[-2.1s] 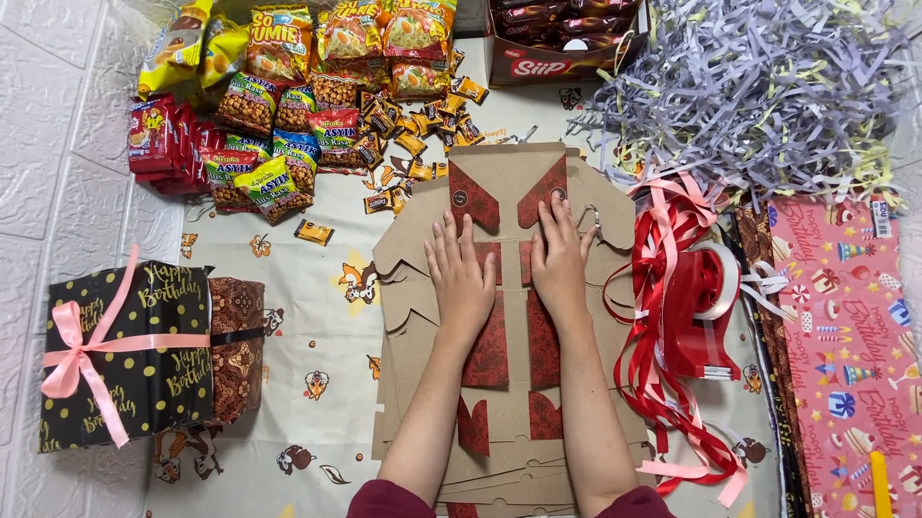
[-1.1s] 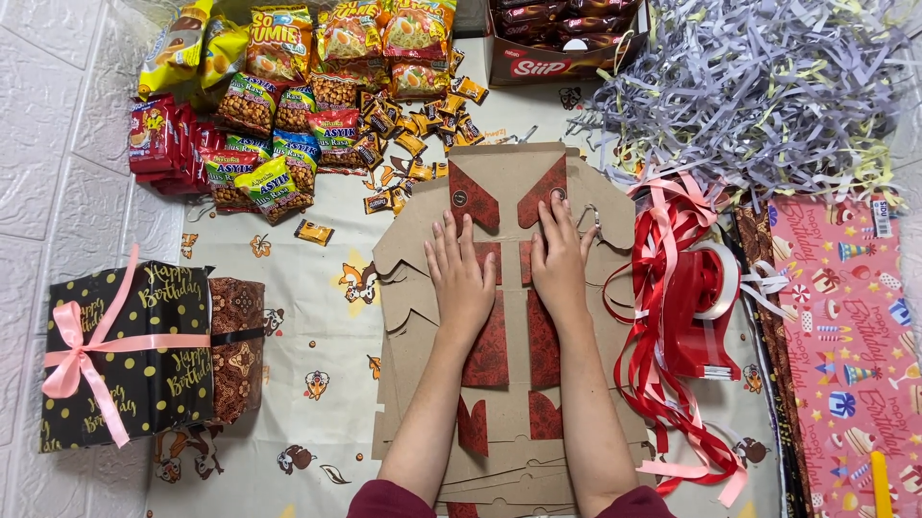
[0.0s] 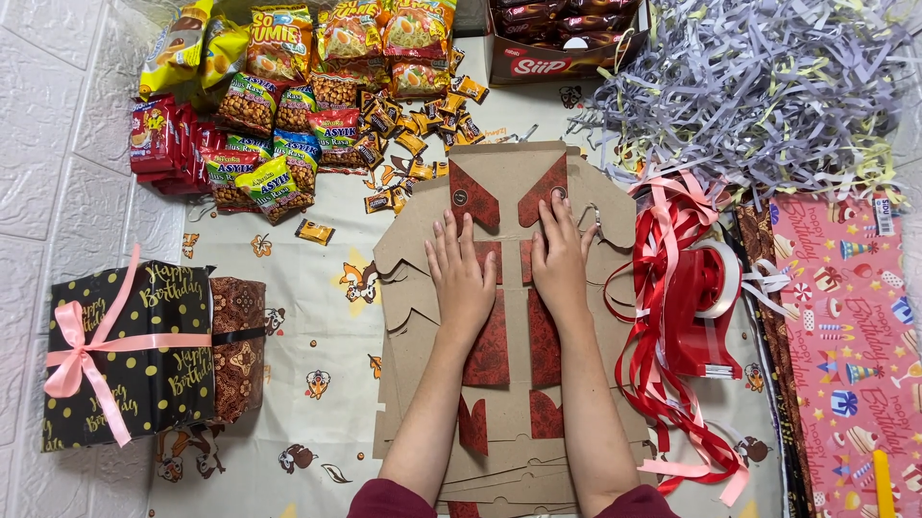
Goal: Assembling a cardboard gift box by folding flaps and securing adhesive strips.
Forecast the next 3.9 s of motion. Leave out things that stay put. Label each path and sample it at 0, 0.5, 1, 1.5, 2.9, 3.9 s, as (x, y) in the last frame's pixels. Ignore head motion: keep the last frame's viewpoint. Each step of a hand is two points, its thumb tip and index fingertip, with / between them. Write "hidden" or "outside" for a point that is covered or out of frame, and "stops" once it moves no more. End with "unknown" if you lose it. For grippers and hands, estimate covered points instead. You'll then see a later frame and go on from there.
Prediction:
brown cardboard box blank with red flaps: (510, 307) (509, 308) (509, 307) (509, 308) (505, 313) (505, 288)
right hand: (535, 237)/(537, 204) (534, 237)/(536, 205) (535, 237)/(537, 204) (545, 230)/(547, 199) (548, 233)/(570, 204) (527, 235)/(532, 205)

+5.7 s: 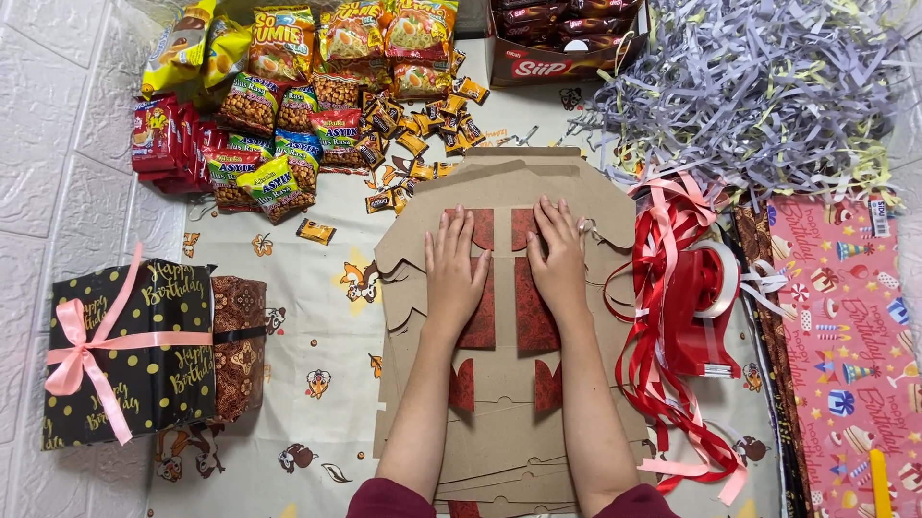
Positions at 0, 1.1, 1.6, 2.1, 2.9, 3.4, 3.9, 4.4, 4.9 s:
small strip of clear tape: (588, 227) (588, 227) (588, 227) (588, 227) (573, 292) (577, 313) hidden hidden hidden
right hand: (528, 236)/(533, 206) (528, 236)/(532, 206) (524, 238)/(534, 203) (509, 240)/(534, 204) (499, 317)/(516, 281) (564, 327)/(551, 322) (822, 64)/(822, 60) (573, 247)/(576, 218) (485, 261)/(488, 226)

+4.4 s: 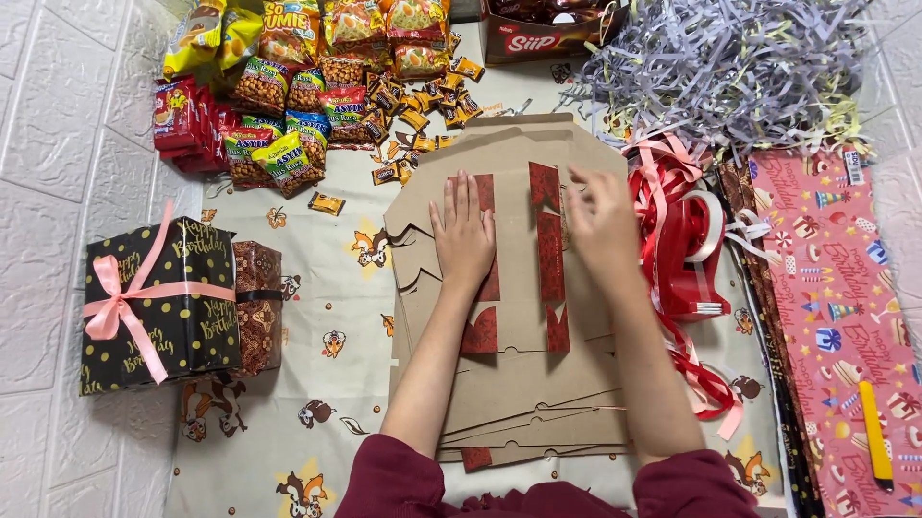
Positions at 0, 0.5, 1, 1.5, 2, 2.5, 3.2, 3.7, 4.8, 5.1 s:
left hand: (489, 212)/(472, 177) (487, 224)/(478, 189) (445, 229)/(478, 216) (496, 267)/(491, 237) (501, 277)/(495, 236) (502, 276)/(494, 236) (503, 274)/(495, 234) (504, 276)/(496, 235) (504, 279)/(496, 242) (458, 234)/(454, 211)
right hand: (569, 188)/(570, 163) (487, 219)/(489, 187) (490, 217)/(487, 188) (491, 217)/(488, 186) (503, 248)/(515, 213) (512, 291)/(519, 254) (554, 241)/(546, 189) (546, 230)/(546, 178) (508, 270)/(532, 233) (507, 271)/(531, 234)

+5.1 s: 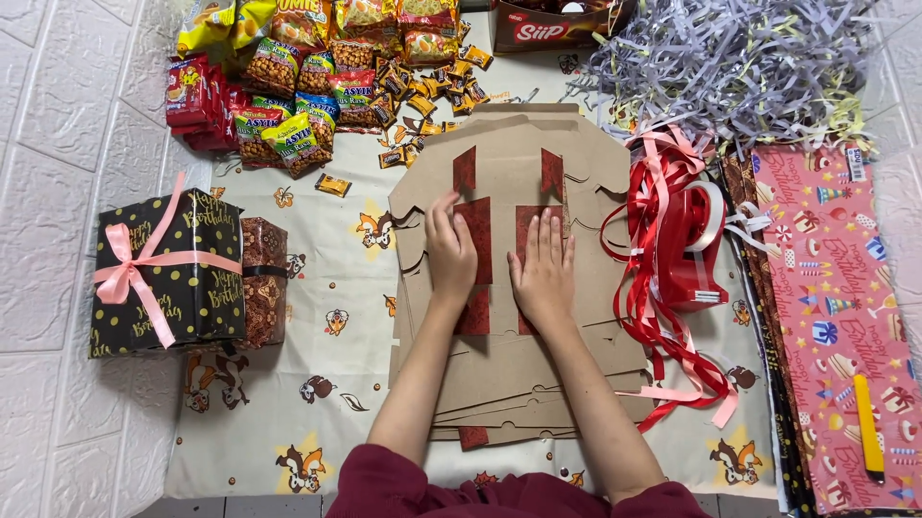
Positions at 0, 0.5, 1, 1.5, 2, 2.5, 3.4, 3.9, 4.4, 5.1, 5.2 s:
brown cardboard box blank with red flaps: (506, 239) (506, 238) (504, 242) (504, 243) (506, 242) (506, 240) (515, 258) (515, 246) stops
left hand: (461, 216)/(458, 193) (493, 197)/(466, 166) (490, 215)/(465, 181) (485, 226)/(467, 208) (490, 270)/(471, 237) (493, 271)/(463, 236) (489, 297)/(476, 260) (470, 241)/(446, 207) (508, 218)/(478, 187) stops
right hand: (508, 256)/(533, 220) (508, 254)/(533, 219) (507, 255)/(531, 219) (508, 254)/(531, 220) (508, 254)/(532, 219) (537, 251)/(547, 218) (557, 266)/(566, 234) (551, 238)/(575, 200) (522, 228)/(541, 193) stops

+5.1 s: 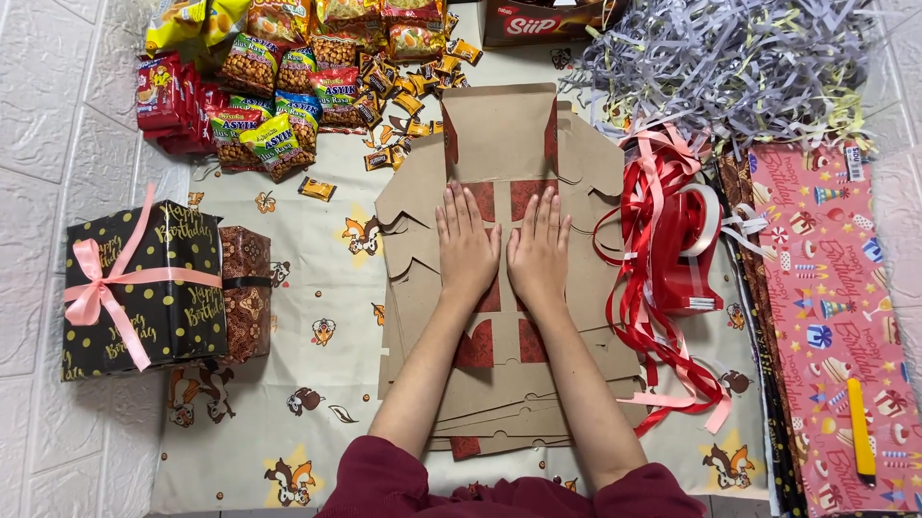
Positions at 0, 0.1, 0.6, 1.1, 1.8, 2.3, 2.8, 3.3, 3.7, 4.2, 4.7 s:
left hand: (499, 227)/(468, 191) (499, 227)/(468, 191) (496, 252)/(453, 195) (419, 248)/(421, 218) (417, 244)/(421, 214) (421, 241)/(427, 216) (423, 241)/(427, 216) (433, 249)/(438, 219) (450, 258)/(445, 221) (445, 260)/(440, 226) (447, 261)/(436, 221)
right hand: (514, 234)/(532, 198) (514, 235)/(533, 198) (514, 235)/(534, 200) (526, 246)/(521, 226) (462, 371)/(465, 338) (450, 337)/(451, 332) (445, 319)/(448, 321) (440, 295)/(442, 286) (445, 303)/(444, 287) (539, 315)/(564, 260) (595, 295)/(594, 270)

